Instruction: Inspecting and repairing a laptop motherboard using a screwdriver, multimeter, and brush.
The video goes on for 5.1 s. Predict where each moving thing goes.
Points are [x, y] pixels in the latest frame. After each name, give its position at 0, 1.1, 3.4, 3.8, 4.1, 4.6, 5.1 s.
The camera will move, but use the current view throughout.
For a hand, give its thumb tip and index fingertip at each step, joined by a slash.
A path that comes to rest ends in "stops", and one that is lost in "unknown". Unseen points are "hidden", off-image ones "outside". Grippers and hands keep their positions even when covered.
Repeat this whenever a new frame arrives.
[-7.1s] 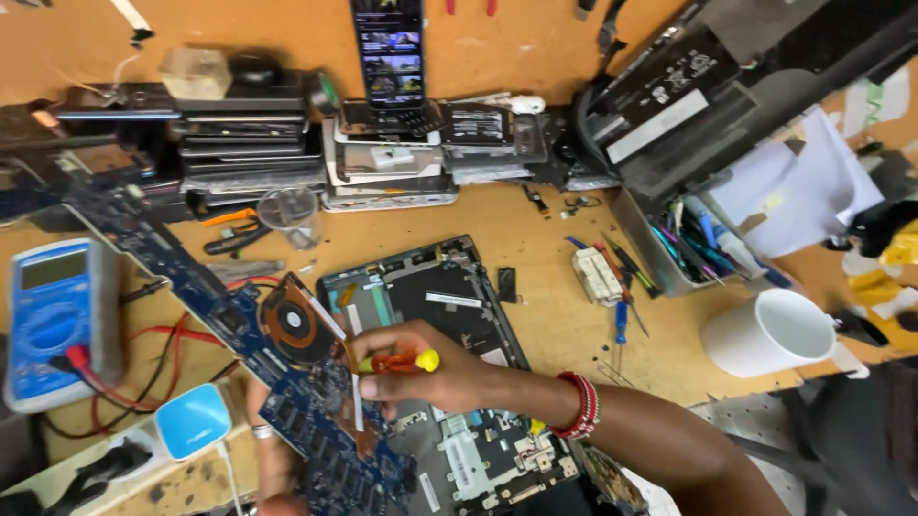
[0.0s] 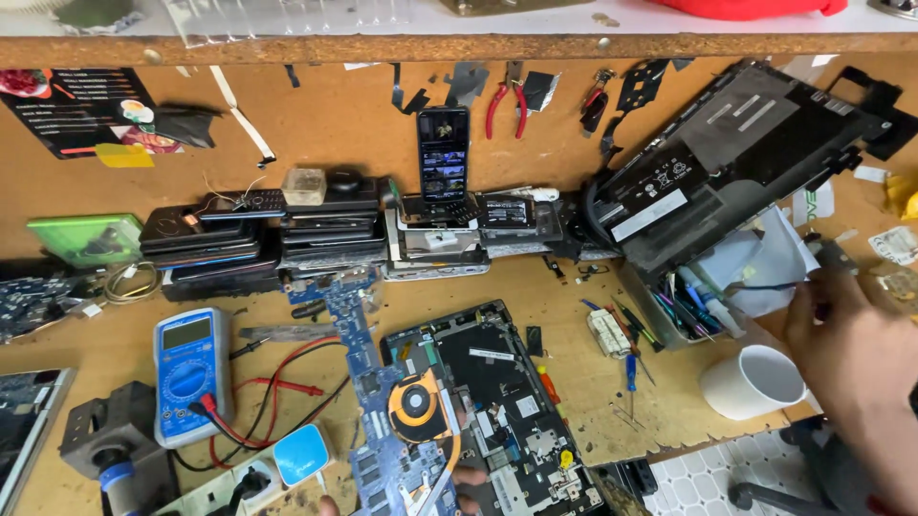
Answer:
blue and white toothbrush: [786, 285] [527, 331] [530, 350] [531, 353] [530, 354] [521, 361] [530, 370]
right hand: [800, 291]/[811, 288] [511, 336]/[489, 299] [522, 350]/[520, 343] [523, 353]/[525, 348] [521, 353]/[522, 346] [515, 361]/[514, 353] [516, 362]/[515, 343]

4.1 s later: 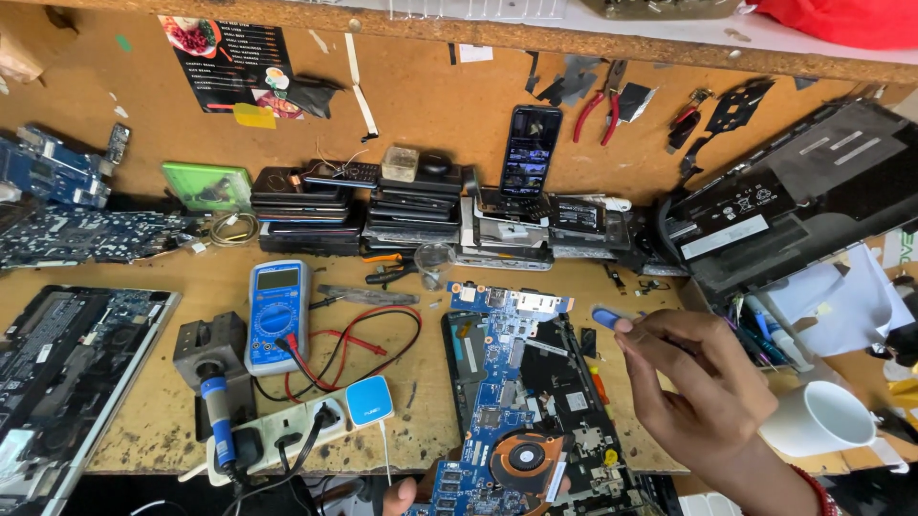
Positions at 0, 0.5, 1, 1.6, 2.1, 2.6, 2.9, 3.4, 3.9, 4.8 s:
blue laptop motherboard with fan: hidden hidden hidden [453, 374] [439, 379] [428, 382] [361, 386] [479, 335] [498, 329] [486, 316]
blue and white toothbrush: [637, 334] [624, 341] [631, 350] [654, 500] [719, 437] [684, 428] [574, 468] [580, 442] [592, 434] [599, 392]
right hand: [625, 333]/[632, 325] [616, 340]/[621, 331] [616, 342]/[621, 323] outside/[589, 497] [756, 415]/[750, 380] [674, 425]/[672, 382] [530, 475]/[528, 436] [530, 450]/[529, 440] [553, 434]/[544, 416] [591, 413]/[599, 378]

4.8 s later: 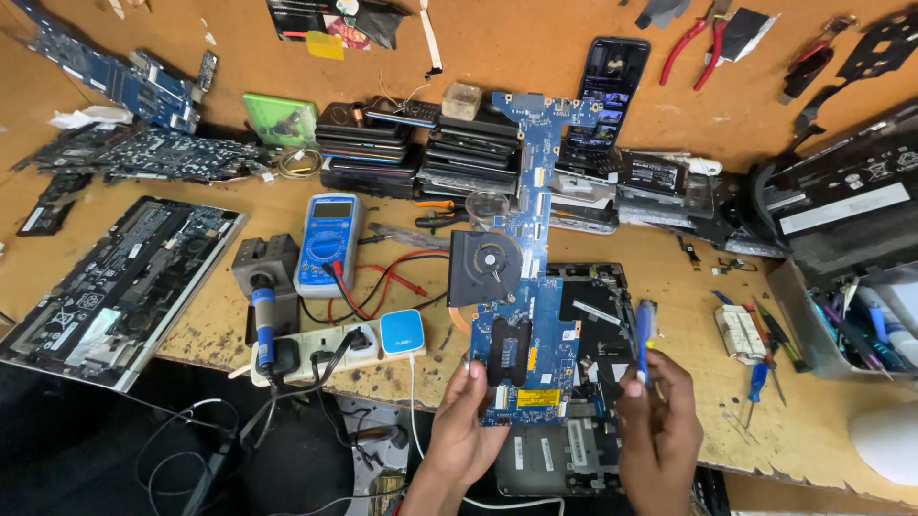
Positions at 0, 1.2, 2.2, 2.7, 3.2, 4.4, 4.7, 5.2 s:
blue laptop motherboard with fan: [526, 269] [545, 282] [554, 285] [557, 287] [578, 297] [553, 283] [534, 275] [525, 268]
blue and white toothbrush: [643, 365] [561, 391] [572, 380] [571, 384] [555, 391] [538, 413] [536, 445] [548, 437]
left hand: [476, 364]/[508, 348] [488, 375]/[515, 343] [489, 370]/[513, 335] [491, 369]/[516, 336] [504, 375]/[529, 347] [463, 358]/[517, 343] [455, 354]/[509, 336] [466, 357]/[503, 336]
right hand: [630, 386]/[645, 351] [566, 410]/[572, 389] [582, 405]/[584, 378] [578, 406]/[578, 382] [563, 416]/[562, 398] [547, 426]/[548, 410] [547, 456]/[541, 435] [554, 452]/[554, 434]

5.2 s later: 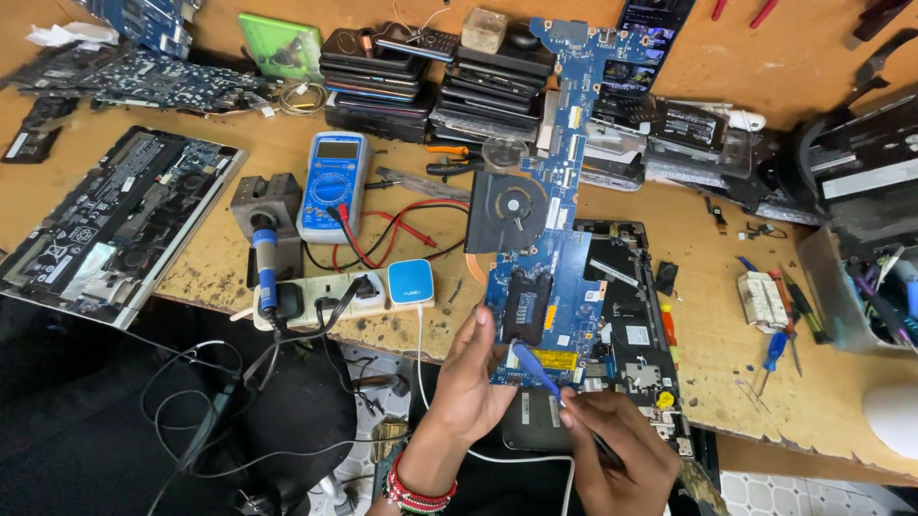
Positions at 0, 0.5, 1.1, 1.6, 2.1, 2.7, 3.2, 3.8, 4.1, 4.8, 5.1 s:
blue laptop motherboard with fan: [549, 219] [522, 211] [489, 203] [482, 201] [501, 208] [502, 209] [505, 210] [536, 232] [537, 232] [557, 244] [547, 239]
blue and white toothbrush: [561, 397] [535, 412] [582, 408] [581, 408] [556, 416] [582, 393] [587, 380] [607, 364] [592, 372] [569, 371] [554, 386]
left hand: [480, 312]/[520, 292] [455, 302]/[516, 283] [425, 295]/[516, 262] [418, 297]/[512, 258] [428, 298]/[527, 260] [434, 307]/[531, 273] [438, 310]/[526, 285] [456, 321]/[526, 299] [454, 322]/[516, 305] [463, 331]/[527, 315] [457, 328]/[521, 313]
right hand: [566, 412]/[568, 394] [545, 430]/[540, 407] [587, 424]/[590, 403] [584, 422]/[586, 405] [569, 426]/[564, 417] [583, 408]/[588, 393] [586, 393]/[596, 380] [610, 379]/[619, 358] [594, 385]/[601, 367] [575, 388]/[578, 370] [562, 402]/[565, 382]

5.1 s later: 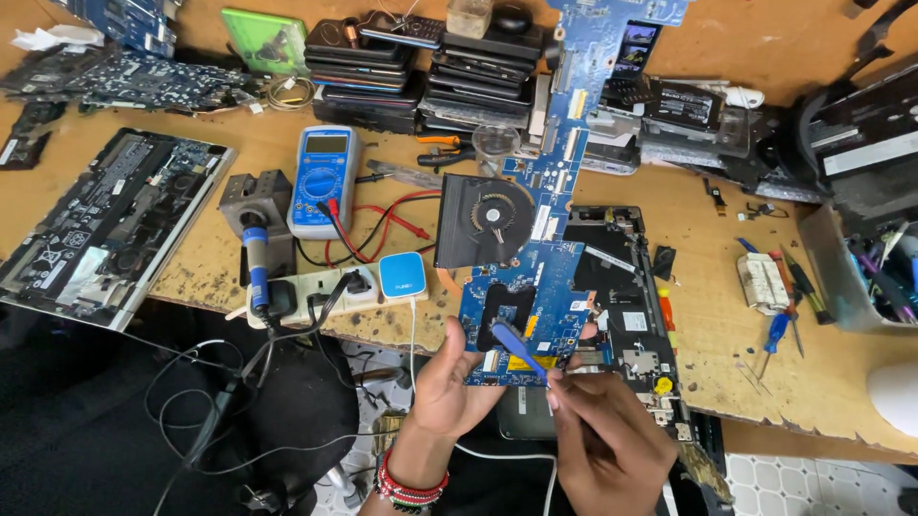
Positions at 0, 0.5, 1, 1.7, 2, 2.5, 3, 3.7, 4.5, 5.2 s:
blue laptop motherboard with fan: [536, 228] [525, 229] [525, 226] [557, 238] [554, 237] [566, 250] [567, 264] [587, 270] [562, 272] [560, 276]
blue and white toothbrush: [546, 377] [541, 408] [553, 398] [567, 380] [565, 372] [662, 347] [635, 363] [688, 343] [652, 332] [646, 335]
left hand: [448, 321]/[514, 304] [440, 319]/[510, 299] [435, 318]/[512, 303] [463, 343]/[533, 307] [467, 346]/[533, 301] [466, 336]/[542, 313] [461, 340]/[524, 309] [469, 342]/[537, 318] [453, 340]/[514, 311] [452, 343]/[512, 319]
right hand: [556, 392]/[557, 372] [552, 421]/[543, 400] [565, 410]/[563, 387] [573, 400]/[579, 373] [570, 395]/[578, 369] [653, 366]/[674, 347] [633, 373]/[648, 352] [682, 356]/[706, 341] [642, 357]/[668, 322] [636, 355]/[660, 322]

